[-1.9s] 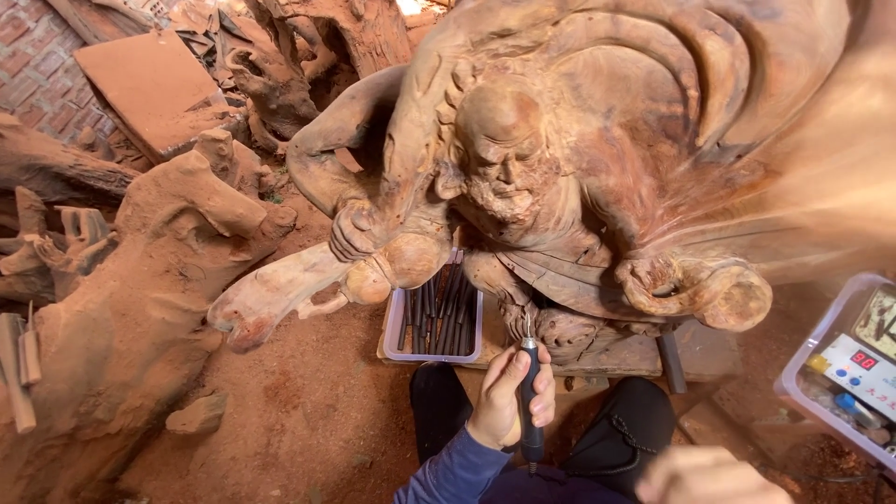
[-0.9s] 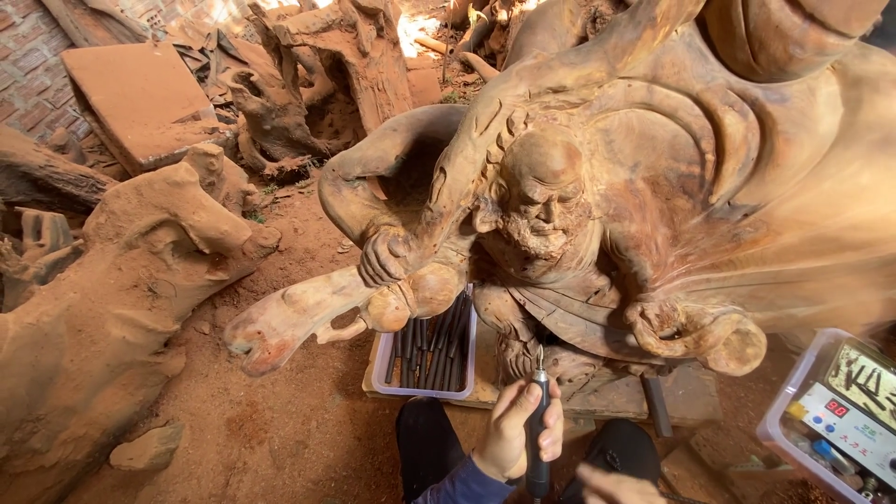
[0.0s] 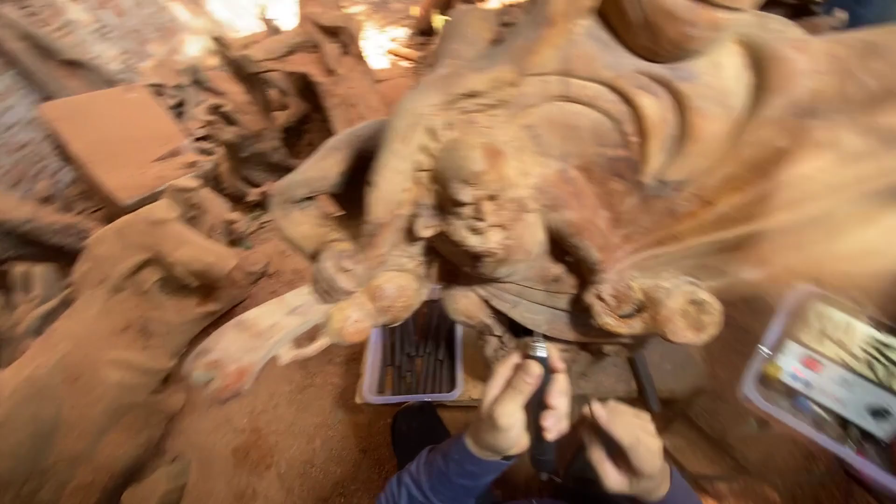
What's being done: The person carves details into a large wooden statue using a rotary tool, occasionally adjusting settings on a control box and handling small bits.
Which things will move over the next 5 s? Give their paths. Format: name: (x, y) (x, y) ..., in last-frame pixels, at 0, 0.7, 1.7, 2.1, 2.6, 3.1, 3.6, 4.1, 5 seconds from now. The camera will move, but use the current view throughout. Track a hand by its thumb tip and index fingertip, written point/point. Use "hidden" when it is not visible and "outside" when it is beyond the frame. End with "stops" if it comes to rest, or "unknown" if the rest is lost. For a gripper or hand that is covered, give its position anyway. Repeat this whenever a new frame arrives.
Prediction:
black rotary tool handpiece: (540, 406) (517, 418) (510, 390) (506, 390) (511, 398) (509, 401) (507, 404) (500, 410) (588, 455)
small metal carving bit: (538, 329) (507, 359) (501, 353) (495, 355) (500, 359) (498, 361) (498, 364) (491, 370) (556, 407)
thin metal carving bit: hidden hidden hidden hidden hidden (858, 328) (881, 322) (872, 330) hidden
left hand: (537, 368)/(558, 368) (509, 389)/(523, 397) (502, 381)/(518, 385) (499, 386)/(514, 386) (503, 388)/(518, 393) (501, 391)/(518, 394) (500, 394)/(516, 398) (493, 401)/(509, 404) (577, 429)/(569, 426)
right hand: (584, 431)/(589, 410) (884, 387)/outside (861, 385)/(870, 390) (860, 384)/(870, 387) (855, 335)/(856, 338) (862, 331)/(869, 340) (879, 349)/(872, 345) (878, 357)/(865, 358) (591, 493)/(584, 471)

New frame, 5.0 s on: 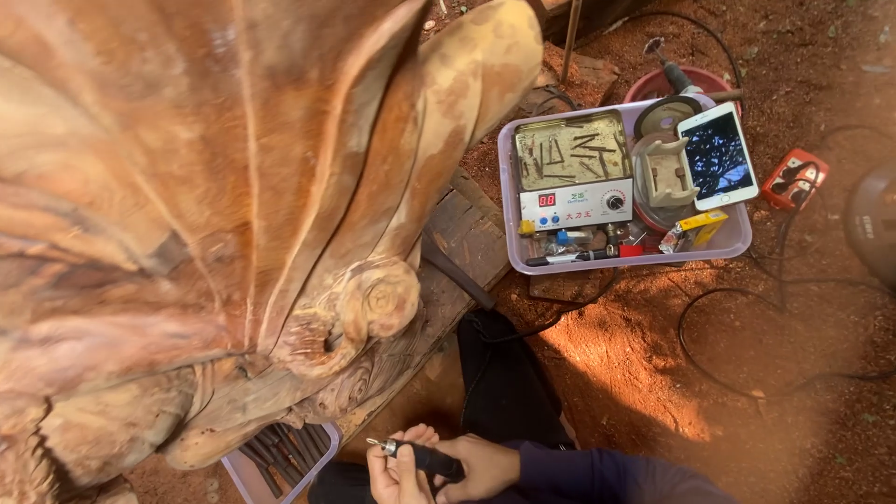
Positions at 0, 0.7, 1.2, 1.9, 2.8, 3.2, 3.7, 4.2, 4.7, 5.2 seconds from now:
black rotary tool handpiece: (427, 459) (452, 452) (464, 435) (457, 456) (451, 451) (430, 446) outside outside outside outside
small metal carving bit: (374, 442) (427, 440) (439, 401) (461, 409) hidden hidden hidden hidden hidden hidden
thin metal carving bit: hidden hidden hidden hidden hidden hidden (471, 415) outside outside outside
left hand: (403, 445)/(401, 441) (464, 429)/(455, 457) (461, 432)/(466, 419) (455, 436)/(483, 434) (448, 440)/(467, 442) (424, 443)/(448, 441) (397, 498)/(428, 483) outside outside outside
right hand: (443, 497)/(430, 479) (453, 485)/(434, 465) (452, 480)/(438, 451) (462, 412)/(459, 416) (610, 118)/(620, 123) (636, 102)/(625, 107) (486, 405)/(483, 404) outside outside outside

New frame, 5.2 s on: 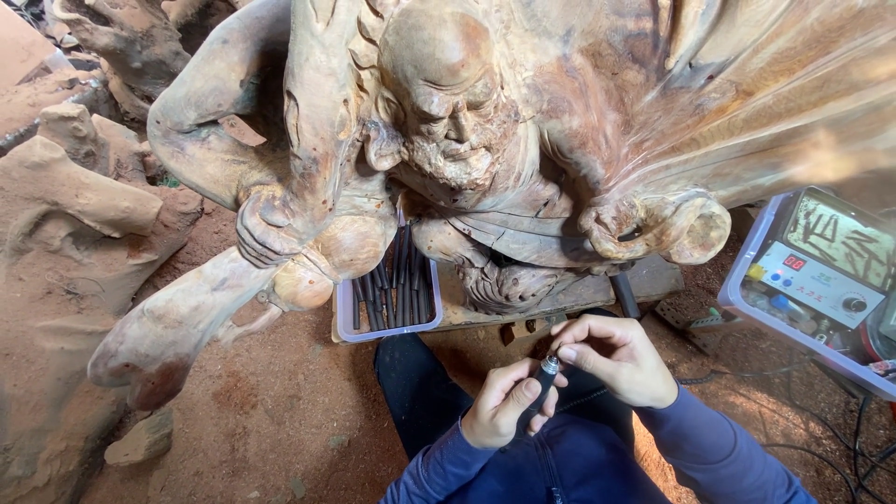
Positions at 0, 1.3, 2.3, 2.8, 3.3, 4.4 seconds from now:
black rotary tool handpiece: (538, 392) (549, 372) (478, 363) (470, 371) (491, 367) (662, 329)
thin metal carving bit: (554, 350) (525, 320) (453, 296) (447, 299) (475, 294) (611, 208)
left hand: (539, 380)/(562, 384) (552, 352)/(548, 344) (463, 335)/(484, 325) (456, 338)/(481, 331) (481, 337)/(504, 328) (641, 268)/(662, 274)
right hand: (563, 351)/(559, 351) (543, 399)/(544, 391) unknown

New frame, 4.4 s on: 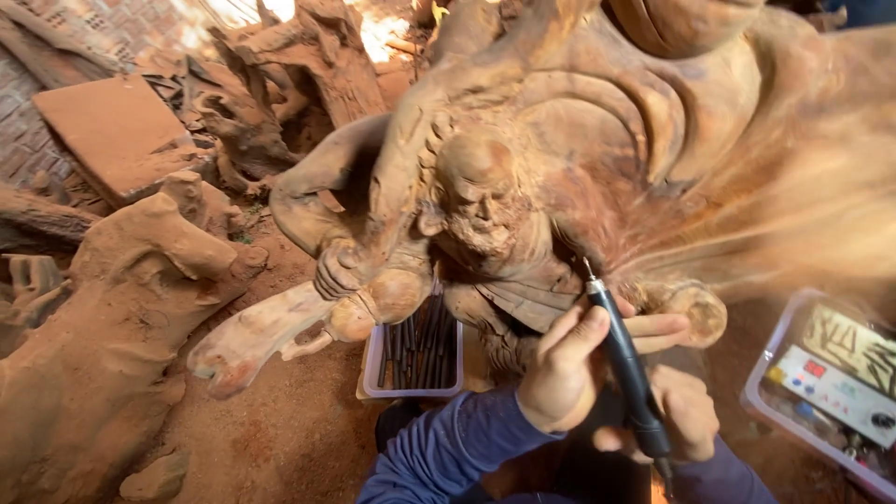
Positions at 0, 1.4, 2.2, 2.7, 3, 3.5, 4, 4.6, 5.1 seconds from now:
black rotary tool handpiece: (627, 367) (589, 247) (579, 252) (578, 252) (577, 248) (579, 249) (600, 235) (589, 243) (590, 243)
thin metal carving bit: (588, 267) (517, 208) (510, 207) (510, 207) (510, 205) (512, 206) (516, 210) (506, 205) (507, 206)
left hand: (605, 311)/(624, 319) (537, 227)/(562, 230) (524, 227)/(556, 228) (527, 229)/(539, 259) (521, 221)/(556, 219) (529, 223)/(553, 241) (542, 229)/(565, 220) (521, 224)/(555, 214) (523, 225)/(555, 228)
right hand: (602, 441)/(673, 403) (550, 244)/(547, 210) (540, 244)/(541, 213) (540, 244)/(543, 213) (542, 243)/(543, 211) (543, 245)/(542, 212) (553, 233)/(541, 207) (534, 227)/(531, 205) (532, 225)/(529, 205)

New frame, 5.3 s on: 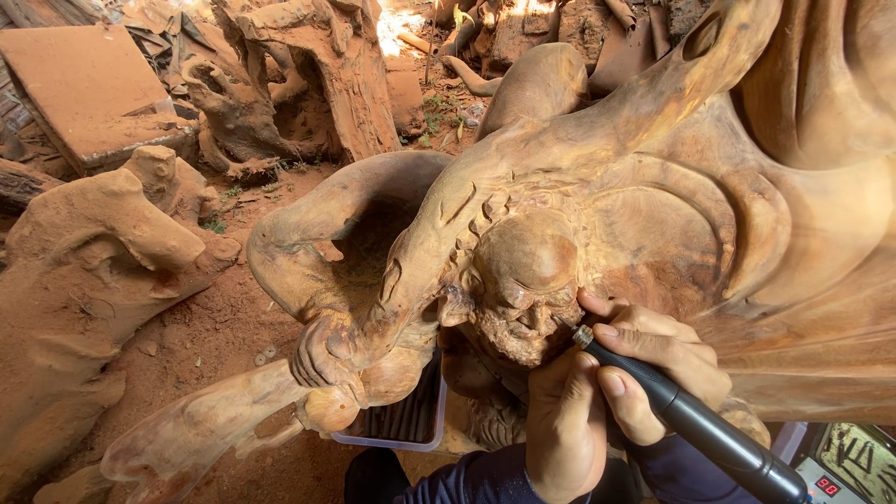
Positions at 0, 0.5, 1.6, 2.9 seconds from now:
black rotary tool handpiece: (685, 413) (691, 414) (699, 411) (705, 409)
left hand: (584, 354)/(627, 346) (589, 354)/(633, 333) (595, 356)/(634, 334) (604, 353)/(643, 356)
right hand: (605, 372)/(598, 333) (612, 371)/(601, 329) (619, 369)/(605, 328) (625, 361)/(609, 328)

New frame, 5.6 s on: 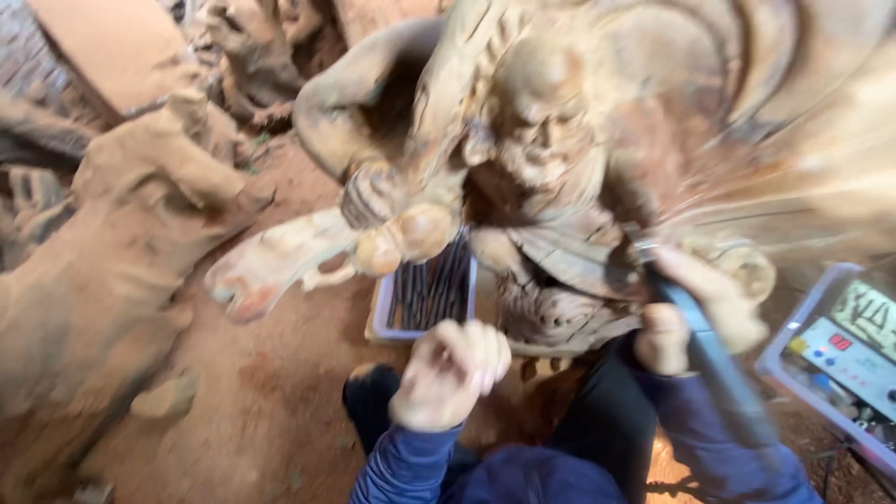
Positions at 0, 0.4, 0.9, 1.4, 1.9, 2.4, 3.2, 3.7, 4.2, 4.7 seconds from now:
black rotary tool handpiece: (707, 350) (574, 284) (556, 259) (550, 252) stops
thin metal carving bit: hidden (537, 183) (527, 163) (523, 160) stops
left hand: (447, 375)/(477, 367) (534, 218)/(556, 207) (525, 190)/(517, 223) (524, 190)/(517, 224) (522, 190)/(528, 202) (520, 190)/(534, 195) (520, 194)/(519, 212) (520, 193)/(530, 204) (523, 193)/(523, 212) (522, 193)/(538, 202)
right hand: (663, 304)/(672, 249) (535, 231)/(557, 195) (517, 206)/(537, 177) (515, 195)/(534, 176) stops

